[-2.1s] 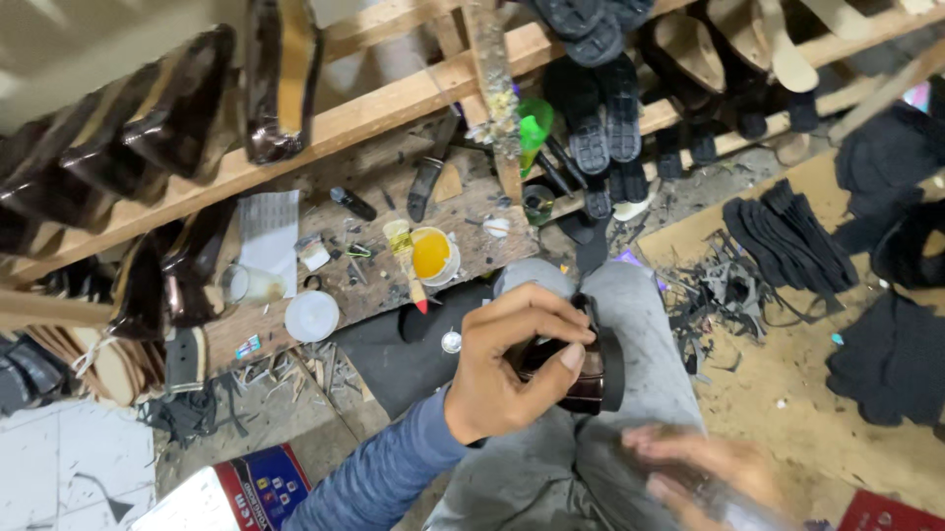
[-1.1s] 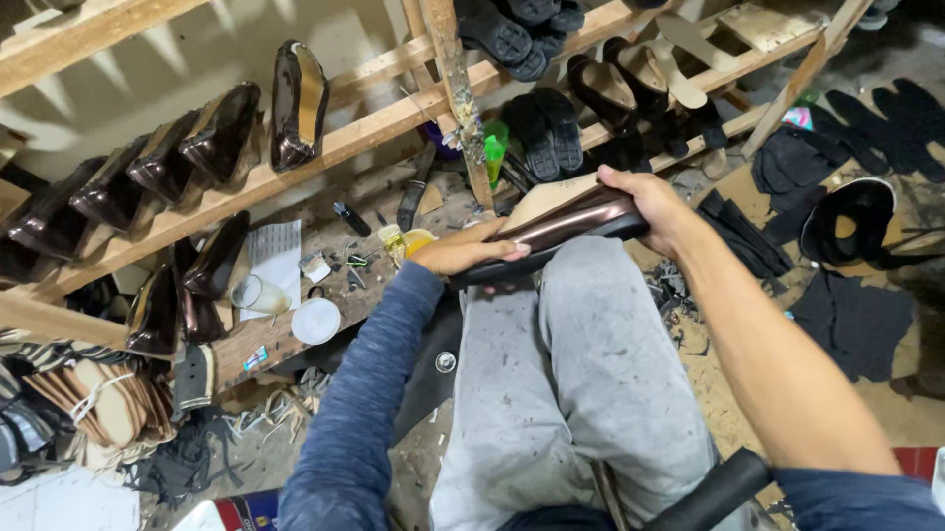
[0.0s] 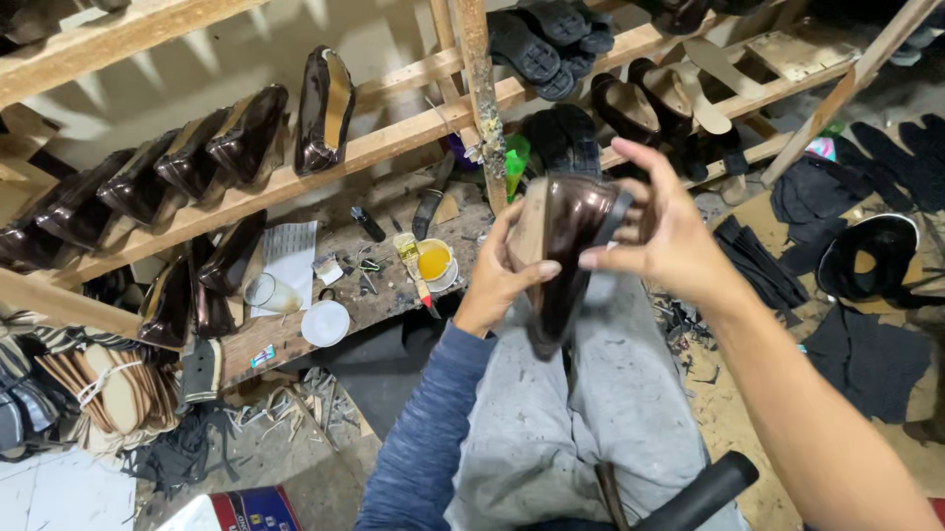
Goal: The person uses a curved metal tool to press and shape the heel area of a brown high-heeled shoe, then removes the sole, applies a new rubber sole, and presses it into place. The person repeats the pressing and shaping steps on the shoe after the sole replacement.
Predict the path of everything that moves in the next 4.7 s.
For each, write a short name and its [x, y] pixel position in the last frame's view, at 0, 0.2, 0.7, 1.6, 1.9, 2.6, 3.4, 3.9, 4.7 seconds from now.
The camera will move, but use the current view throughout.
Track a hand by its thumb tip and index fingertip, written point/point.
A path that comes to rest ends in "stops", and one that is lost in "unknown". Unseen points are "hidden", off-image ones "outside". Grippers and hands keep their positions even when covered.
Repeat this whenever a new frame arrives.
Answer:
glossy brown shoe on a wooden last: [569, 251] [568, 265] [561, 317] [547, 327] [548, 329] [558, 335] [558, 357] [574, 378] [582, 392]
curved metal hammer with black handle: [682, 504] [682, 504] [690, 440] [686, 320] [630, 312] [659, 341] [664, 384] [698, 431] [697, 417]
left hand: [548, 271]/[536, 218] [558, 283]/[542, 242] [557, 308]/[560, 296] [570, 321]/[562, 311] [553, 324]/[554, 308] [564, 349]/[563, 330] [556, 383]/[552, 360] [579, 400]/[531, 360] [589, 429]/[580, 402]
right hand: [587, 261]/[612, 146] [631, 325]/[648, 277] [678, 477]/[678, 456] [654, 372]/[632, 346] [654, 339]/[626, 322] [648, 362]/[633, 351] [659, 405]/[640, 396] [696, 443]/[672, 436] [667, 442]/[663, 435]

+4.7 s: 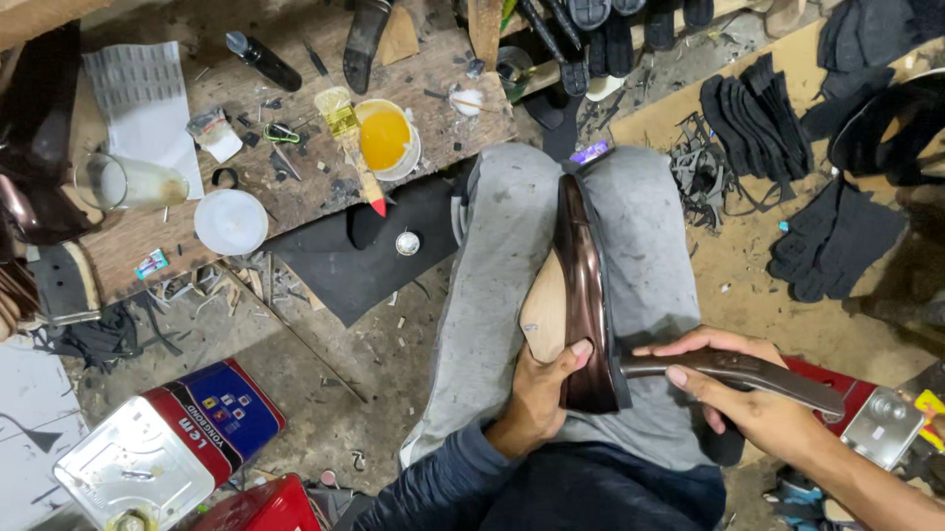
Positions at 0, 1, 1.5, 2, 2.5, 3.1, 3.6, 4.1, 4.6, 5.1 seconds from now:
glossy brown shoe on a wooden last: [576, 302] [584, 300] [588, 309] [588, 309] [601, 338] [576, 345] [577, 330] [575, 329] [579, 331] [572, 342]
curved metal hammer with black handle: [727, 372] [715, 324] [716, 291] [724, 239] [726, 351] [698, 359] [700, 322] [698, 269] [696, 204] [713, 248]
left hand: [581, 349]/[571, 311] [591, 350]/[574, 317] [596, 361]/[582, 334] [593, 360]/[578, 331] [574, 381]/[556, 309] [566, 201]/[606, 235] [558, 196]/[602, 236] [558, 203]/[600, 245] [562, 204]/[601, 241] [585, 240]/[589, 220]
right hand: [671, 375]/[665, 361] [668, 314]/[658, 301] [675, 282]/[665, 267] [654, 251]/[647, 231] [732, 321]/[698, 308] [665, 346]/[654, 328] [661, 310]/[647, 297] [647, 267]/[636, 260] [618, 239]/[610, 230] [661, 250]/[675, 259]

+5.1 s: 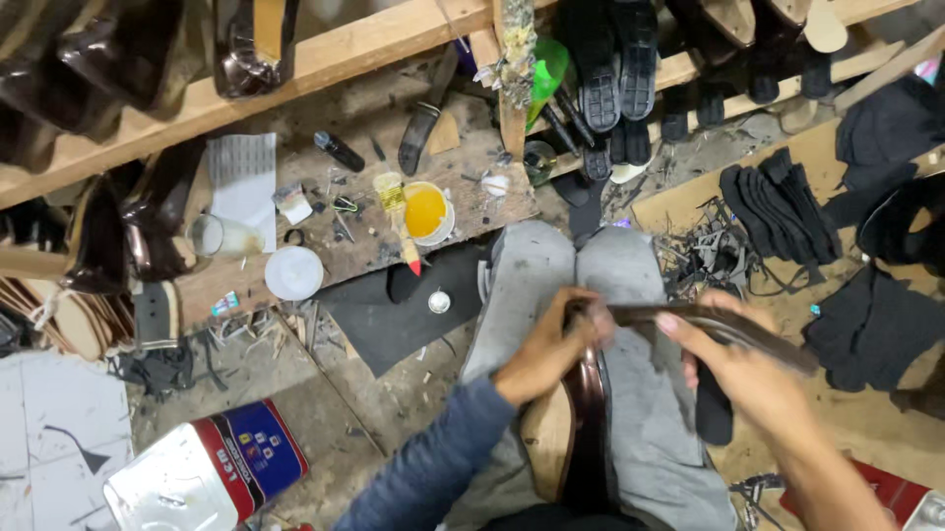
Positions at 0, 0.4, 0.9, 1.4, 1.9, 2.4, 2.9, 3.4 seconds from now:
glossy brown shoe on a wooden last: [579, 406] [589, 296] [600, 262] [608, 288] [620, 296] [598, 295] [586, 305] [588, 315]
curved metal hammer with black handle: [712, 327] [729, 298] [767, 292] outside [755, 318] [701, 336] [864, 353] [753, 316]
left hand: [591, 312]/[598, 295] [630, 338]/[590, 200] [630, 288]/[596, 208] [643, 318]/[625, 243] [649, 327]/[643, 248] [626, 329]/[610, 258] [621, 332]/[602, 263] [626, 340]/[613, 268]
right hand: [663, 326]/[679, 335] [700, 351]/[700, 338] [733, 357]/[687, 352] [908, 393]/[834, 389] [730, 396]/[699, 394] [687, 415]/[664, 403] [825, 414]/[793, 407] [724, 389]/[712, 366]

